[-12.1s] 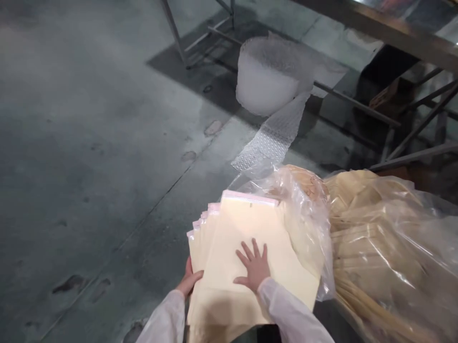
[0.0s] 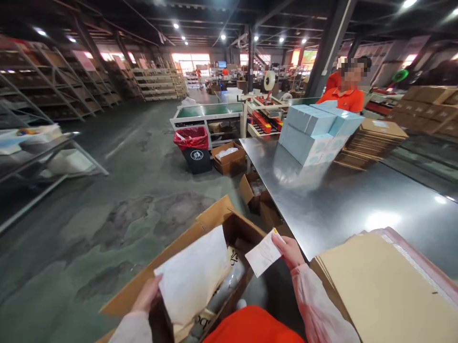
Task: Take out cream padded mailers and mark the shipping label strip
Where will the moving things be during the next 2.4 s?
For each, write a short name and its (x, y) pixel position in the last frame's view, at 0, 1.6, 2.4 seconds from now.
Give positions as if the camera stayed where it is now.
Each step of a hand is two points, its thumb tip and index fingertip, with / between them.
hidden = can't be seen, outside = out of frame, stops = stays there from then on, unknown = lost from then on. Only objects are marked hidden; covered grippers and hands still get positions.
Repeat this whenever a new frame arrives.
white shipping label strip: (265, 252) outside outside
right hand: (270, 235)/(271, 246) outside outside

